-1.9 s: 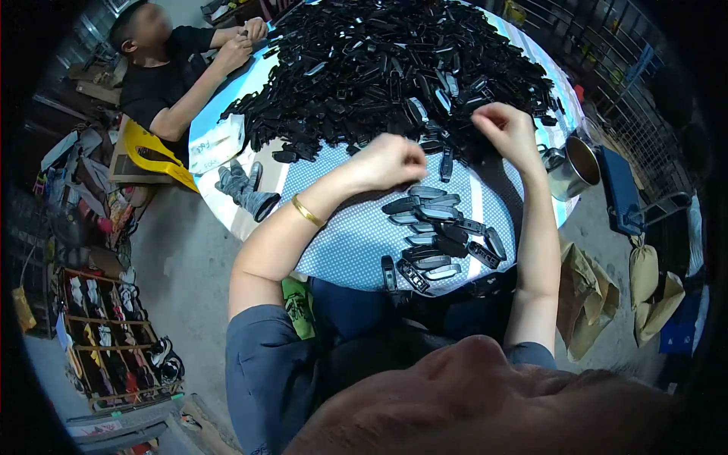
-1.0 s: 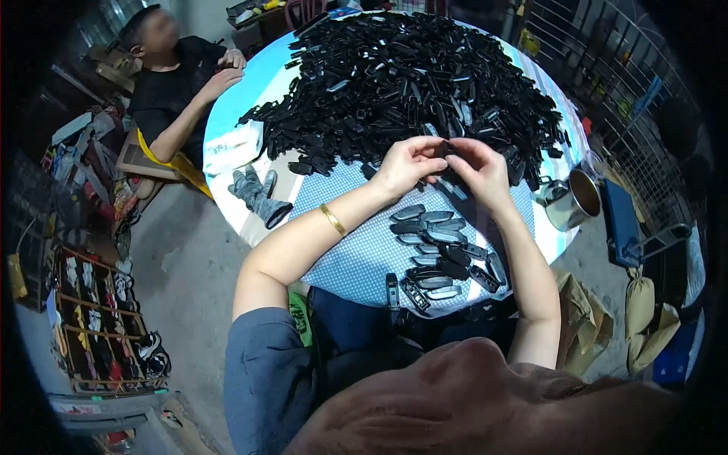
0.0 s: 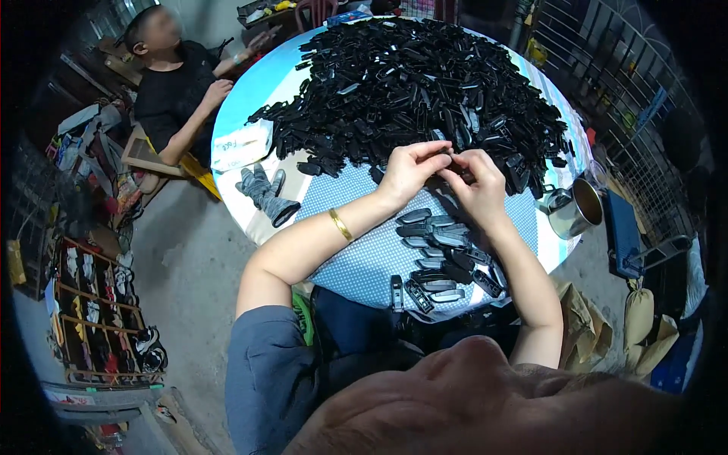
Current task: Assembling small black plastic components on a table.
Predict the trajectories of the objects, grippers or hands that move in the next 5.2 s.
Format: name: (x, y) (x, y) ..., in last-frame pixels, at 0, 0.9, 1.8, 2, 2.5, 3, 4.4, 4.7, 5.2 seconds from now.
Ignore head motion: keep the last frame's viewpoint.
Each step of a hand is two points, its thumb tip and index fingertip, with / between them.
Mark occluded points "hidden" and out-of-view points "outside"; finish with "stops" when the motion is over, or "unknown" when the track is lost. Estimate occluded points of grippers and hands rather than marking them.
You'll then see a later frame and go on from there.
black plastic shell: hidden hidden (442, 154) (437, 145) (444, 152) (446, 161) (434, 213) stops
black plastic insert: hidden hidden (474, 130) (459, 148) (451, 155) (448, 163) hidden hidden hidden
left hand: (444, 160)/(449, 145) (459, 203)/(459, 195) (443, 162)/(441, 151) (434, 150)/(437, 140) (438, 154)/(442, 137) (437, 154)/(446, 146) (440, 167)/(441, 150) (443, 165)/(444, 147) (436, 151)/(448, 140)
right hand: (445, 172)/(455, 159) (470, 149)/(474, 138) (475, 146)/(480, 134) (459, 159)/(461, 142) (449, 168)/(452, 150) (442, 177)/(442, 171) (456, 159)/(450, 159) (454, 159)/(451, 159) (440, 174)/(440, 170)

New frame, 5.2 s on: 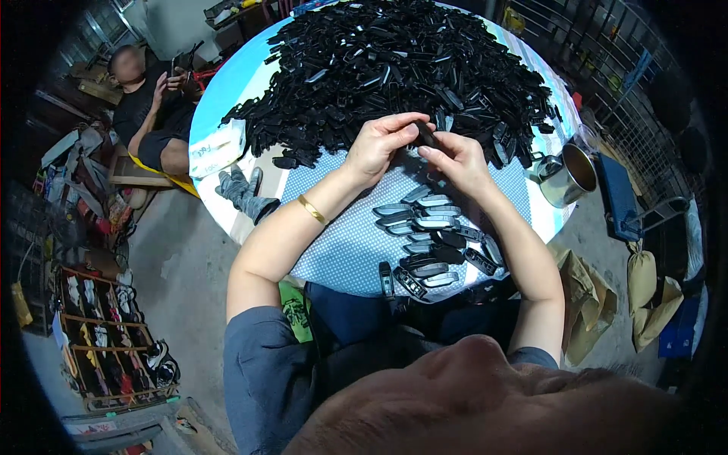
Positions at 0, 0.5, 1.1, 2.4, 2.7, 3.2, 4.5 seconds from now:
black plastic shell: (425, 134) (425, 139) (414, 186) stops
black plastic shell: hidden hidden (442, 142) (425, 136) (427, 138) (432, 146) hidden
left hand: (412, 128)/(425, 116) (418, 152)/(418, 135) (404, 142)/(398, 134) (420, 141)/(426, 128) (416, 136)/(427, 126) (425, 166)/(429, 150) (408, 150)/(409, 127)
right hand: (420, 152)/(420, 148) (439, 136)/(440, 137) (440, 138)/(435, 112) (425, 149)/(430, 130) (418, 155)/(423, 141) (435, 152)/(428, 134) (458, 119)/(461, 102)

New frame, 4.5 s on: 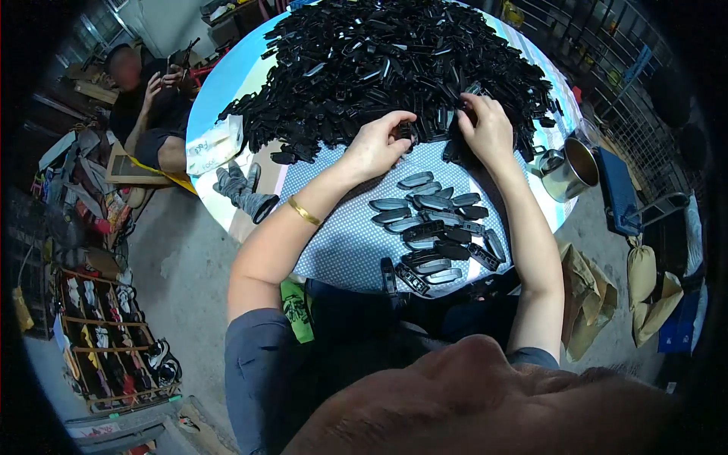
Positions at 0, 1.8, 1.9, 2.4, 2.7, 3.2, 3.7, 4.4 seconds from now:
black plastic shell: (404, 132) (418, 122) (422, 125) (419, 134) (431, 159) hidden hidden hidden
left hand: (410, 143)/(411, 120) (416, 131)/(416, 113) (416, 127)/(420, 111) (415, 128)/(422, 118) (426, 172)/(427, 168) (406, 146)/(418, 130) (426, 148)/(428, 122) (419, 136)/(425, 117)
right hand: (460, 112)/(463, 95) (422, 142)/(427, 121) (417, 141)/(428, 120) (423, 153)/(424, 135) (432, 166)/(434, 148) (442, 132)/(435, 118) (432, 130)/(429, 119) (432, 129)/(429, 130)

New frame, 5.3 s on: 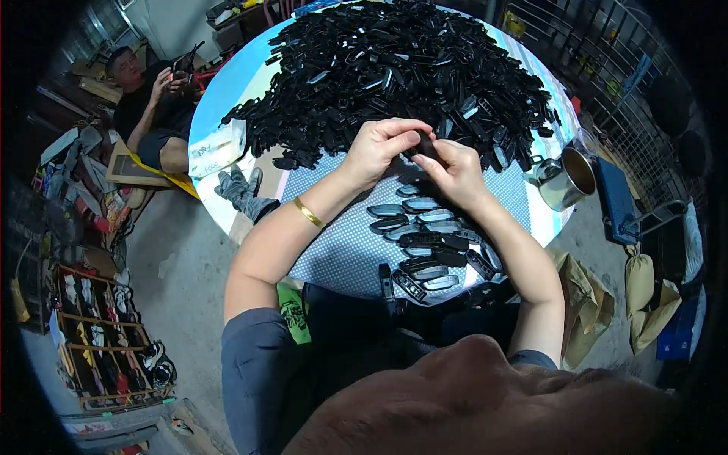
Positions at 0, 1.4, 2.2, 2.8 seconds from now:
black plastic shell: (425, 144) (437, 220) stops
black plastic insert: hidden hidden (477, 109) (448, 130)
left hand: (413, 136)/(426, 130) (401, 156)/(418, 143) (420, 145)/(412, 124) (410, 129)/(420, 123)
right hand: (415, 160)/(425, 152) (473, 112)/(471, 97) (484, 118)/(482, 102) (438, 138)/(441, 121)

